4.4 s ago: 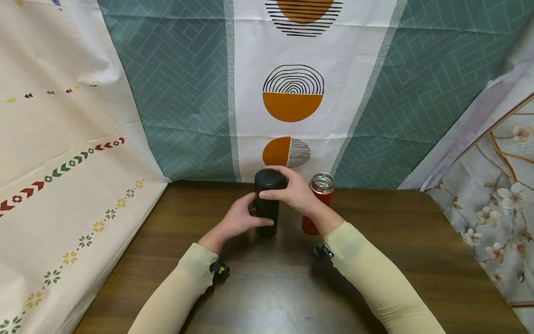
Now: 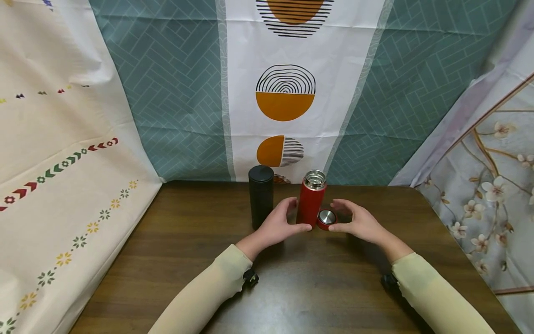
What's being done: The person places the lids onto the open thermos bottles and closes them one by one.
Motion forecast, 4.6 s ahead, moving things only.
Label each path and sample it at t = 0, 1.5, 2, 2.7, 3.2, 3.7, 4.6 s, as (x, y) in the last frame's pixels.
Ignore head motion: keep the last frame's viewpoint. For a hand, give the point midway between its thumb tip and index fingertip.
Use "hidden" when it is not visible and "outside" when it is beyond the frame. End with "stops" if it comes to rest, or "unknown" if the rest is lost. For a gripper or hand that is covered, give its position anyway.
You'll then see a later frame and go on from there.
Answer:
red thermos bottle: (310, 202) (311, 202) (310, 202) (311, 211) (302, 224) (290, 245) (286, 251)
left hand: (301, 212) (312, 201) (311, 201) (312, 210) (304, 226) (292, 248) (288, 253)
right hand: (329, 214) (321, 220) (320, 222) (325, 217) (327, 218) (317, 221) (311, 221)

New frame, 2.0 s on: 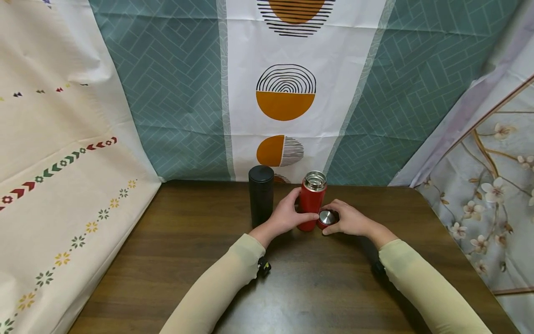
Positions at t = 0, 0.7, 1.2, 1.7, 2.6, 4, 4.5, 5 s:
red thermos bottle: (310, 202) (311, 212) (302, 225) (290, 246) (287, 252) stops
red thermos lid with silver top: (326, 219) (332, 216) (335, 215) (325, 218) (319, 219) (298, 220) (294, 220) (291, 221)
left hand: (311, 201) (312, 210) (304, 226) (292, 248) (288, 253) stops
right hand: (319, 222) (325, 218) (327, 218) (317, 222) (311, 222) (290, 226) (286, 226) (283, 227)

